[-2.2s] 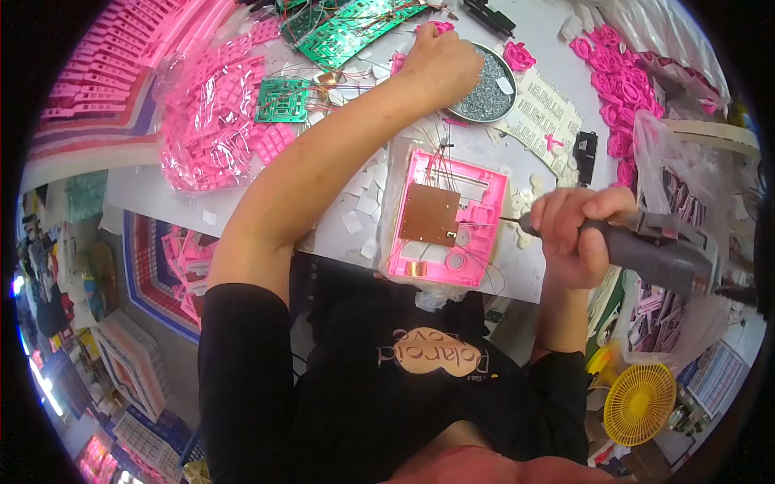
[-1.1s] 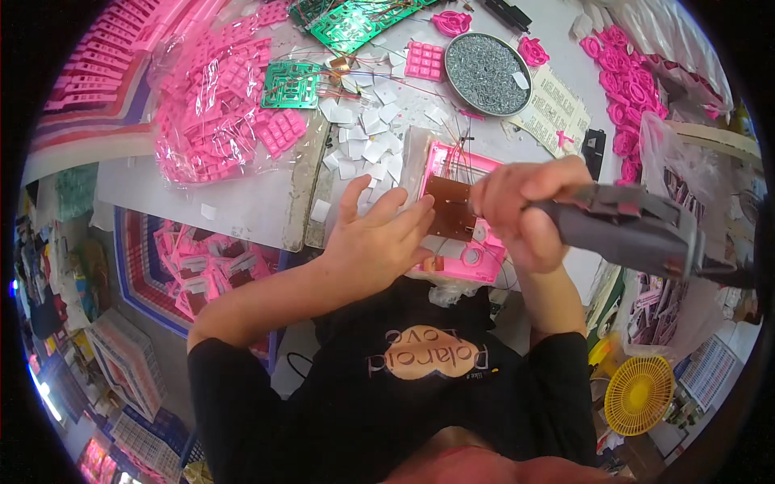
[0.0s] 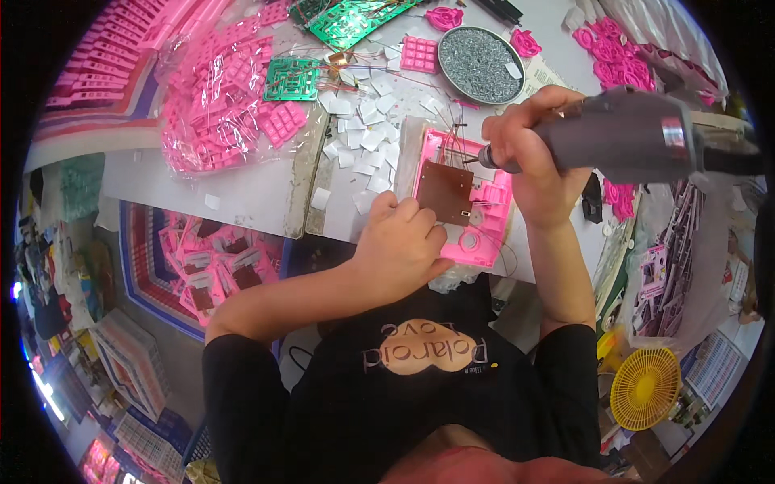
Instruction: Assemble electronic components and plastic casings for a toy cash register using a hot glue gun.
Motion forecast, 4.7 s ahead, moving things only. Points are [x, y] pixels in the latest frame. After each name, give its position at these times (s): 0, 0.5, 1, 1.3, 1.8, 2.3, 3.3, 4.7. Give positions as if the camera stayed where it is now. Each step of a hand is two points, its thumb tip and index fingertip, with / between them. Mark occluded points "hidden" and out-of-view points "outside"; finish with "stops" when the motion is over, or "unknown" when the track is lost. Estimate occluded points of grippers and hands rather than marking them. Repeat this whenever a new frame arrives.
grey electric screwdriver: [605, 138] [668, 138] stops
left hand: [439, 261]/[432, 247] [428, 242]/[431, 233] [417, 221]/[418, 212] [421, 221]/[420, 215] [412, 224]/[416, 215] [416, 226]/[418, 220] [418, 227]/[418, 222] [420, 233]/[427, 225]
right hand: [512, 141]/[539, 90] [457, 223]/[444, 197] [437, 212]/[438, 202] [441, 216]/[441, 207] [444, 213]/[445, 198] [443, 215]/[444, 201] [445, 218]/[445, 203] [442, 252]/[436, 233]

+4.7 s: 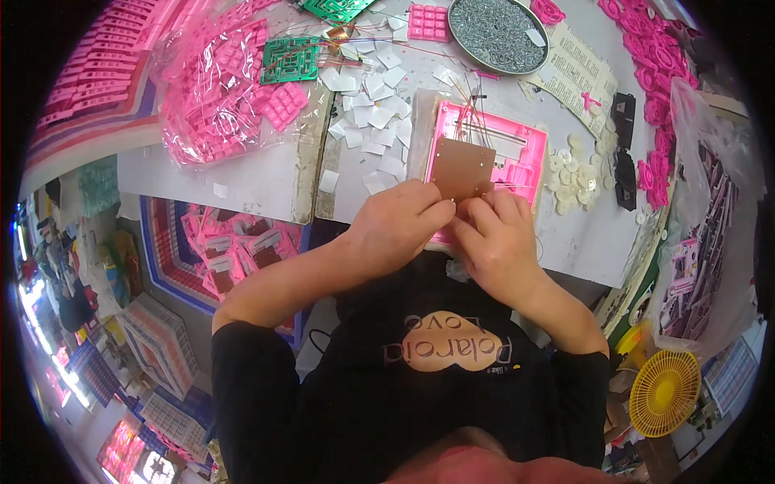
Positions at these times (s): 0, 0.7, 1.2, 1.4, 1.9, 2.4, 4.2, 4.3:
small white adhesive pad: hidden hidden [398, 216] [424, 192] [446, 207] hidden hidden hidden
left hand: [436, 217]/[444, 209] [388, 172]/[367, 148] [402, 228]/[413, 199] [418, 210]/[431, 183] [440, 214]/[449, 197] [453, 218]/[462, 198] [468, 268]/[495, 248] [470, 267]/[495, 250]
right hand: [461, 238]/[454, 217] [462, 237]/[454, 215] [452, 246]/[440, 209] [453, 254]/[441, 219] [455, 248]/[449, 214] [510, 218]/[511, 201] [487, 138]/[496, 132] [480, 126]/[491, 124]

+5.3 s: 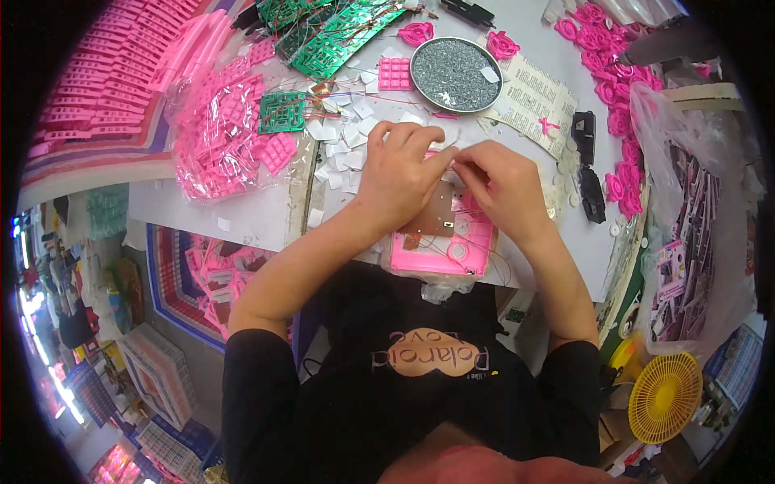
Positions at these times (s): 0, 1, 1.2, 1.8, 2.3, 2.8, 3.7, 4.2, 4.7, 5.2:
left hand: [436, 168]/[456, 149] [450, 186]/[450, 180] [456, 197]/[454, 189] [449, 200]/[451, 191] [450, 181]/[446, 174] [452, 175]/[447, 172] [430, 156]/[424, 146] [441, 187]/[439, 178] [439, 200]/[441, 191] [427, 186]/[430, 180]
right hand: [461, 179]/[460, 153] [466, 228]/[466, 218] [469, 224]/[472, 213] [468, 219]/[474, 211] [467, 195]/[471, 190] [477, 216]/[469, 204] [469, 219]/[463, 199] [457, 192]/[460, 184] [454, 214]/[451, 180] [575, 148]/[588, 131]

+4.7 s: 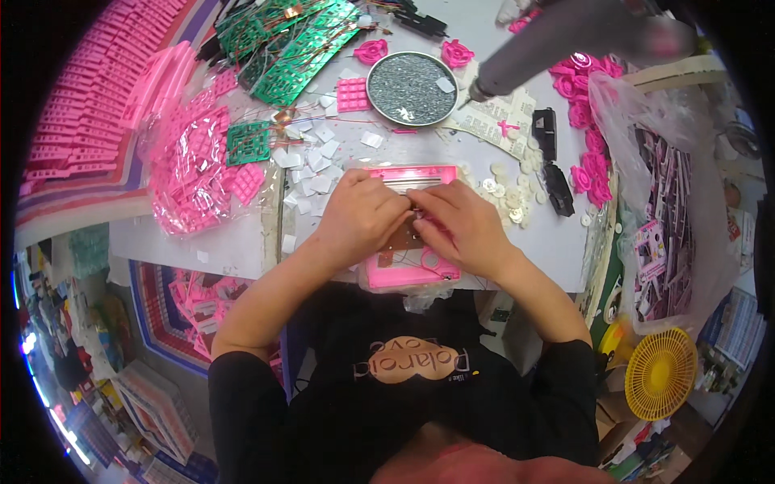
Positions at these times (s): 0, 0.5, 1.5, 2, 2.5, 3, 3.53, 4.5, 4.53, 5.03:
grey electric screwdriver: [557, 39] [557, 39] [557, 39] [557, 39] [557, 39] [557, 39] [582, 47] [596, 245] [592, 246] [564, 230]
black plastic insert: [545, 133] [541, 127] [426, 216] [413, 220] [408, 223] [408, 223] [410, 222] [421, 219] [421, 218] [416, 224]
left hand: [406, 214]/[406, 206] [392, 202]/[395, 196] [395, 212]/[395, 205] [384, 215]/[381, 208] [390, 220]/[388, 211] [395, 215]/[387, 207] [410, 95]/[402, 90] [405, 239]/[409, 228] [406, 240]/[408, 230] [392, 245]/[380, 220]
right hand: [420, 227]/[415, 195] [537, 147]/[549, 128] [438, 227]/[451, 187] [431, 236]/[415, 205] [436, 238]/[412, 215] [432, 242]/[408, 213] [565, 68]/[608, 39] [486, 281]/[486, 220] [481, 279]/[481, 219] [431, 243]/[434, 203]

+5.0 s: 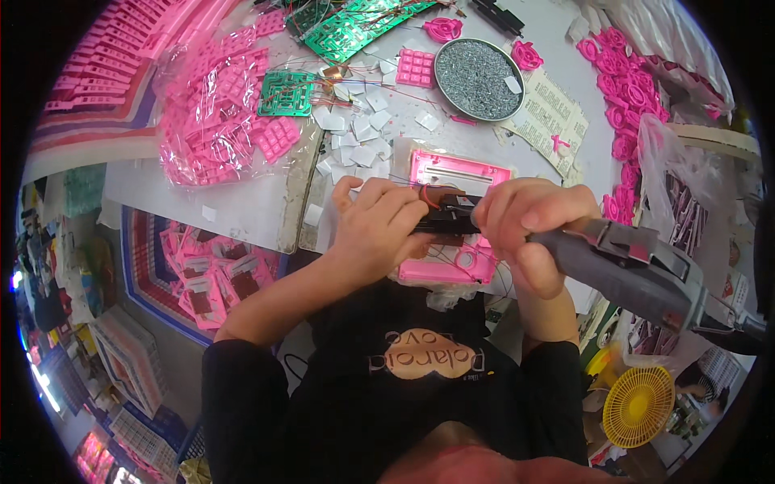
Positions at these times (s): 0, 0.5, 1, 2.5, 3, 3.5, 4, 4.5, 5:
grey electric screwdriver: [618, 269] [597, 274] [617, 278] [600, 280] [580, 316] [589, 217] [670, 77] stops
black plastic insert: [448, 217] [446, 221] [448, 219] [447, 220] [453, 220] [456, 221] [462, 186] [461, 179] [449, 172]
left hand: [428, 237]/[426, 209] [431, 241]/[426, 212] [436, 236]/[430, 209] [430, 240]/[426, 211] [430, 245]/[430, 214] [431, 241]/[431, 215] [435, 233]/[432, 182] [431, 229]/[439, 175] [430, 231]/[439, 181]
right hand: [515, 260]/[532, 222] [476, 249]/[496, 221] [509, 274]/[528, 233] [485, 257]/[508, 227] [467, 271]/[488, 250] [467, 252]/[475, 177] [479, 172]/[479, 173] [485, 165]/[489, 158] [480, 195]/[475, 168]

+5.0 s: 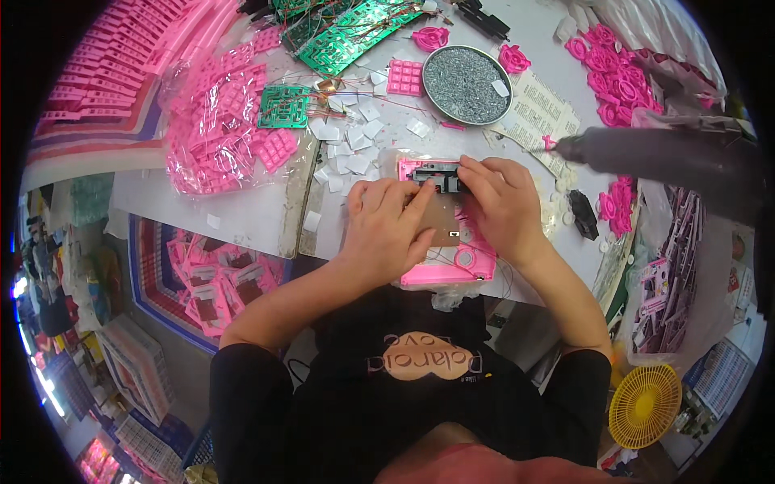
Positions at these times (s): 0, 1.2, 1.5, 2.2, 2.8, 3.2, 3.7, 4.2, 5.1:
grey electric screwdriver: [666, 155] [650, 244] [646, 257] [582, 171] [631, 53] stops
pink casing with brown circuit board: [447, 221] [447, 221] [447, 221] [447, 221] [381, 232] [207, 319] hidden hidden hidden
black plastic insert: [443, 177] [475, 176] [475, 176] [475, 176] [348, 197] [188, 295] hidden hidden hidden
pink plastic rose: [513, 58] [513, 58] [513, 58] [513, 58] [513, 58] [513, 58] [512, 61] [468, 231] [462, 236]
left hand: [426, 235]/[432, 185] [484, 205]/[490, 202] [475, 214]/[483, 211] [458, 201]/[463, 180] [336, 225]/[339, 175] [200, 299]/[186, 275] [351, 288]/[356, 271] [440, 281]/[459, 252] [188, 40]/[151, 30]
right hand: [474, 198]/[466, 172] [607, 237]/[621, 190] [595, 260]/[608, 212] [494, 153]/[511, 144] [589, 133]/[602, 102] [586, 203]/[588, 189] [509, 48]/[512, 47] [474, 226]/[480, 220] [501, 244]/[501, 227]

